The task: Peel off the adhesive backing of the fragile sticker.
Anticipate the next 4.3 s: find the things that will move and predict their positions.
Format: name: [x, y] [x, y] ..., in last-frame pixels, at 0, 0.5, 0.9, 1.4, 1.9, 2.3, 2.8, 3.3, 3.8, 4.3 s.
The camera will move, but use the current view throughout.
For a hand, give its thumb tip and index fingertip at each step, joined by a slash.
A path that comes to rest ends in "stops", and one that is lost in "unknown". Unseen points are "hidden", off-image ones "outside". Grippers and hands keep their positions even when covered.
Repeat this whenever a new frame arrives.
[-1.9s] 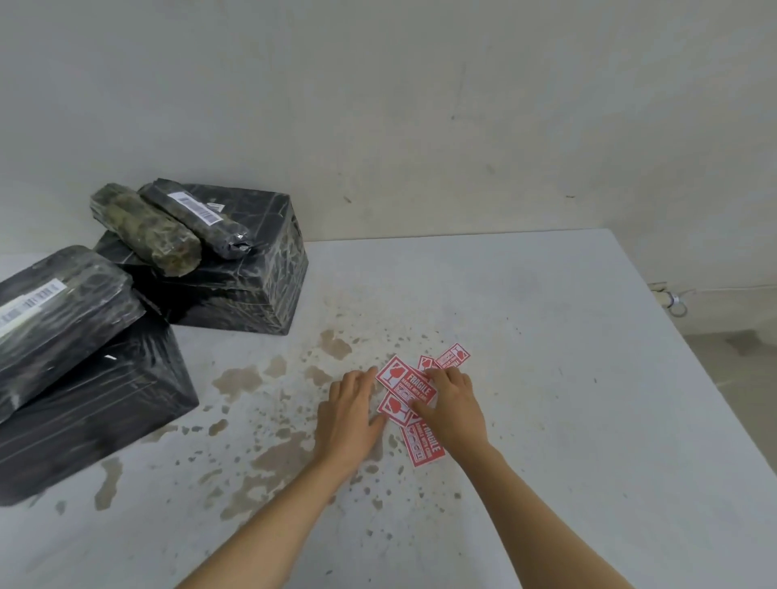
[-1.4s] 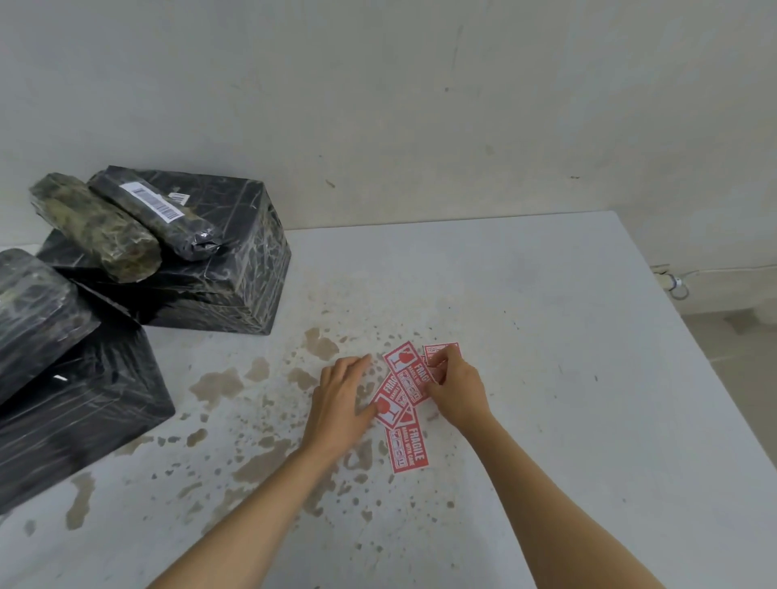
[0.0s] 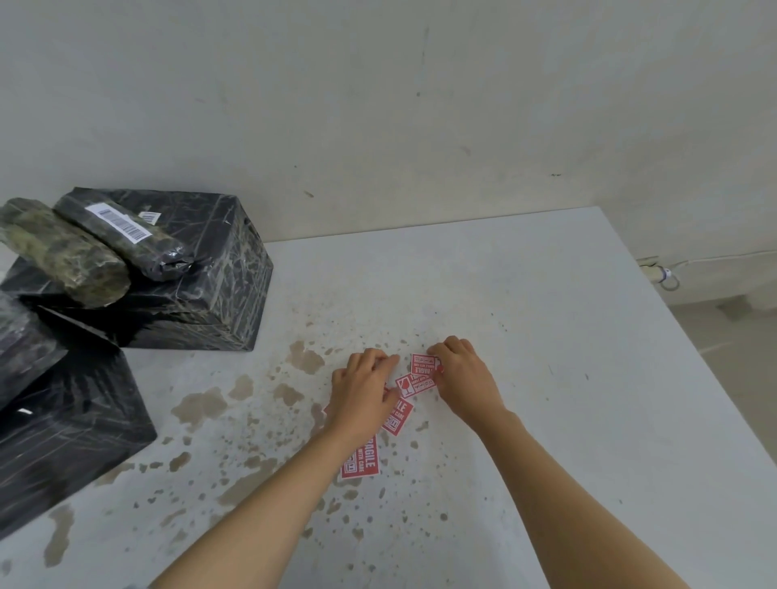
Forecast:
small red fragile sticker: [425, 364] [429, 377] [434, 381] [395, 322] [261, 340] [252, 336] [235, 349] [231, 331] [231, 329] [232, 338]
left hand: [399, 377]/[397, 343] [417, 371]/[416, 345] [422, 375]/[421, 359] [382, 322]/[379, 306] [233, 335]/[241, 328] [244, 351]/[245, 316] [235, 346]/[222, 299] [210, 325]/[220, 324] [212, 323]/[230, 326] [218, 338]/[230, 348]
right hand: [434, 364]/[429, 346] [448, 372]/[442, 360] [441, 382]/[441, 370] [403, 322]/[401, 317] [275, 341]/[271, 338] [263, 338]/[252, 332] [250, 343]/[239, 338] [237, 335]/[226, 329] [243, 327]/[230, 329] [232, 342]/[231, 337]

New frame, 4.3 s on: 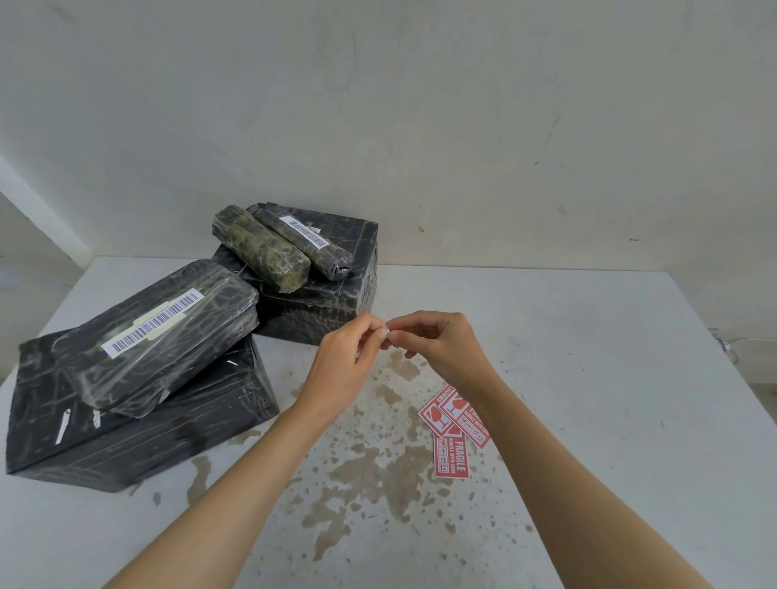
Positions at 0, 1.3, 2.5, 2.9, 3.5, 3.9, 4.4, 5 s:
small red fragile sticker: [387, 332] [382, 321] [389, 313] [390, 316] [392, 315] [386, 318] [396, 333] [386, 330]
left hand: [382, 329]/[387, 339] [384, 325]/[387, 326] [382, 323]/[383, 320] [381, 326]/[380, 311] [388, 335]/[387, 320] [391, 327]/[385, 310] [393, 332]/[387, 322] [387, 332]/[379, 320]
right hand: [391, 334]/[387, 330] [391, 338]/[394, 334] [394, 330]/[407, 312] [403, 323]/[395, 328] [399, 327]/[406, 305] [395, 324]/[394, 324] [404, 328]/[397, 334] [396, 329]/[393, 332]

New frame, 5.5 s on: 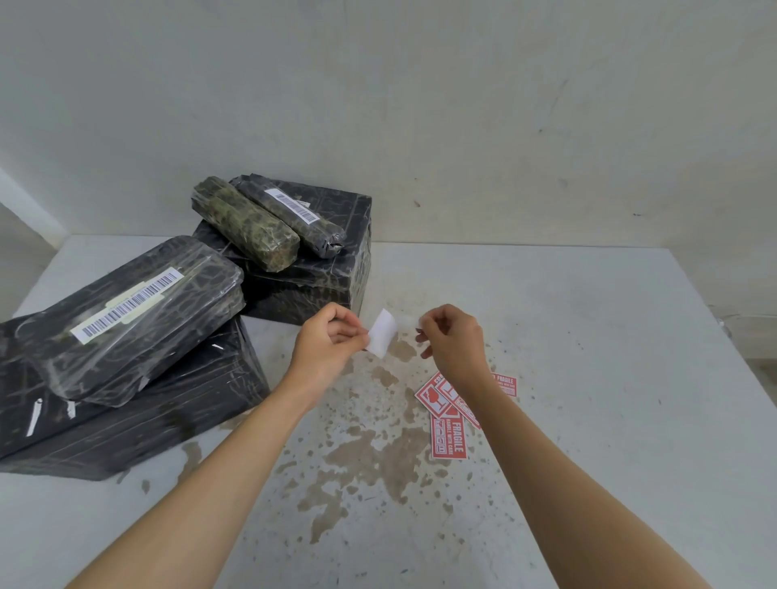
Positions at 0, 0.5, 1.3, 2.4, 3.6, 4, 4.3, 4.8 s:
small red fragile sticker: [381, 333] [377, 338] [388, 335] [381, 314] [384, 309] [378, 309] [378, 312] [383, 317]
white backing paper strip: [421, 323] [411, 337] [392, 362] stops
left hand: [369, 337]/[359, 325] [366, 345]/[374, 334] [388, 348]/[389, 335] [388, 330]/[391, 328] [392, 324]/[395, 323] [385, 321]/[384, 324] [385, 322]/[386, 315] [389, 327]/[389, 324]
right hand: [430, 318]/[423, 322] [426, 367]/[421, 369] [413, 346]/[411, 335] [394, 333]/[399, 331] [399, 328]/[399, 327] [391, 326]/[395, 324] [398, 323]/[397, 321] [400, 324]/[401, 325]

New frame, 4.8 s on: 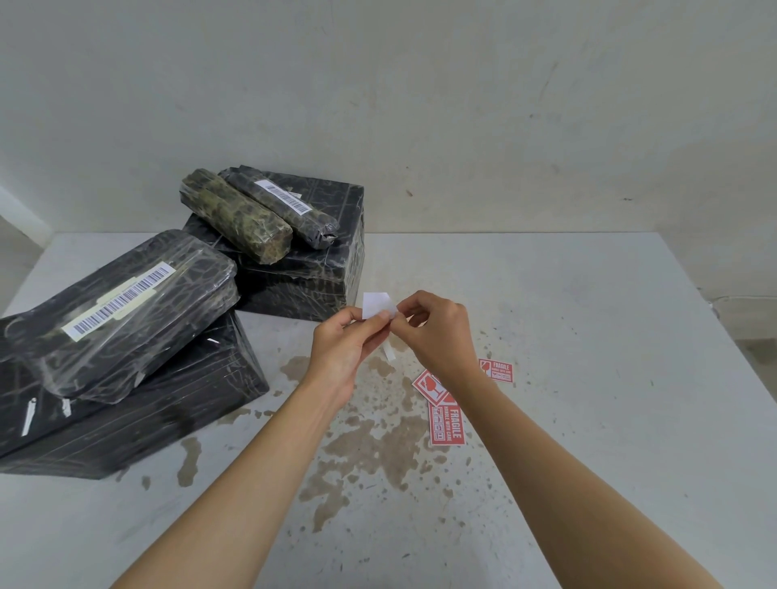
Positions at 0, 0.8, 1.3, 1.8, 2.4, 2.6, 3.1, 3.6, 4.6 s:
small red fragile sticker: [379, 307] [371, 301] [367, 304] [367, 305] [367, 305] [369, 307] [373, 323] [376, 324] [377, 333]

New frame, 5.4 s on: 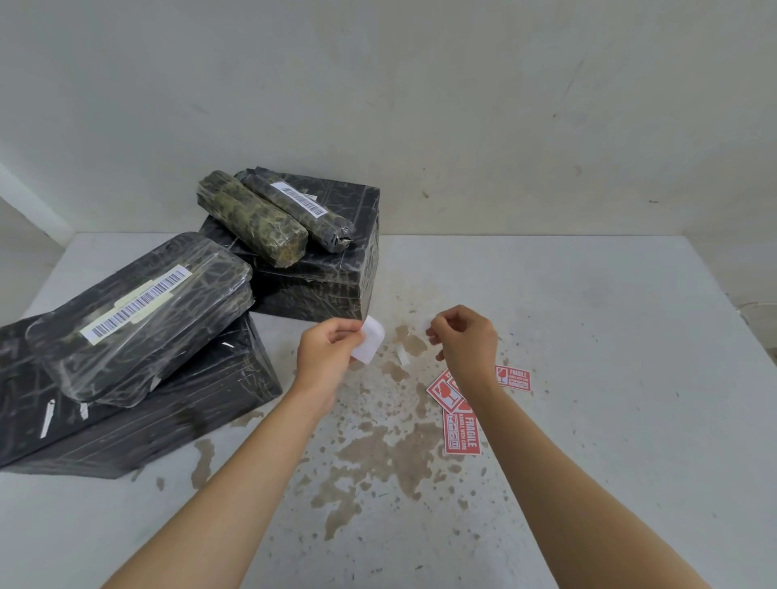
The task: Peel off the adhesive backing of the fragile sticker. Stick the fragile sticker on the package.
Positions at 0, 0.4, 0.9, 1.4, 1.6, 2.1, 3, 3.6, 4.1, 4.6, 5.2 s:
small red fragile sticker: [368, 340] [377, 338] [400, 325] [370, 308] [342, 307] [264, 244] [303, 168] [427, 344] [374, 398] [374, 407] [379, 403]
olive-green wrapped cylindrical package: [253, 219] [253, 219] [253, 219] [253, 219] [253, 219] [253, 219] [240, 183] [386, 380] [365, 411] [370, 410] [376, 405]
white backing paper strip: [431, 328] [410, 352] stops
left hand: [360, 334]/[364, 323] [372, 337]/[374, 326] [392, 326]/[401, 320] [360, 317]/[369, 305] [335, 326]/[333, 309] [198, 241]/[190, 225] [214, 150]/[154, 124] [365, 395]/[334, 372] [345, 415]/[315, 401] [347, 404]/[332, 383] [363, 415]/[359, 388]
right hand: [441, 324]/[432, 327] [428, 349]/[418, 353] [440, 313]/[425, 326] [394, 312]/[390, 320] [365, 301]/[365, 311] [293, 238]/[295, 247] [324, 188]/[323, 199] [445, 351]/[448, 363] [393, 389]/[393, 392] stops

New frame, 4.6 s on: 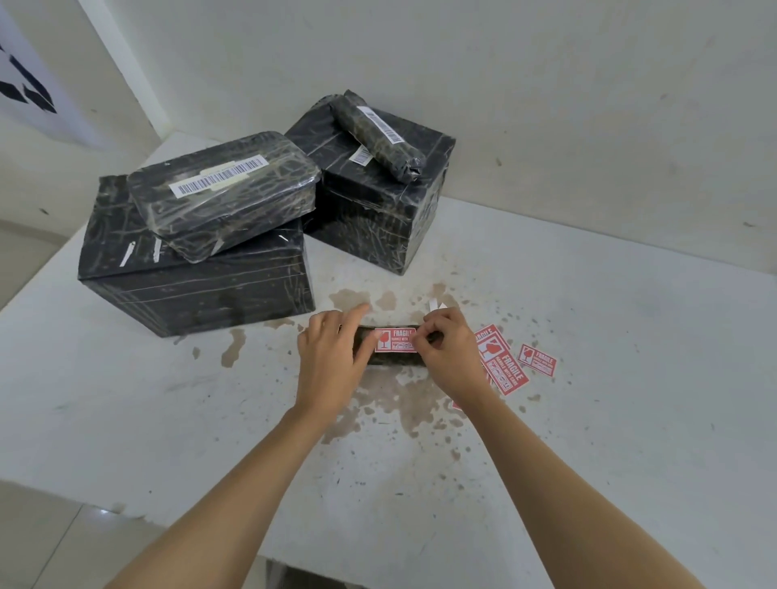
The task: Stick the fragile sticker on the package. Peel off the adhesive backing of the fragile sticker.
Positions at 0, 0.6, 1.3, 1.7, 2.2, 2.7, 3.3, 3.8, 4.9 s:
small red fragile sticker: [396, 340] [403, 339] [399, 338] [395, 342] [396, 342] [398, 341] [397, 341] [420, 322] [634, 262]
olive-green wrapped cylindrical package: [391, 346] [398, 345] [395, 345] [393, 346] [394, 346] [396, 345] [395, 346] [417, 327] [625, 262]
left hand: [373, 328]/[363, 309] [384, 345]/[385, 323] [382, 346]/[380, 317] [383, 350]/[375, 298] [394, 341]/[375, 294] [396, 334]/[378, 299] [374, 321]/[378, 305] [386, 295]/[384, 275] [540, 359]/[542, 343]
right hand: [415, 334]/[417, 340] [419, 335]/[418, 340] [405, 335]/[422, 340] [398, 345]/[429, 330] [405, 344]/[427, 326] [404, 329]/[425, 327] [427, 322]/[426, 323] [425, 356]/[429, 315] [600, 302]/[619, 285]

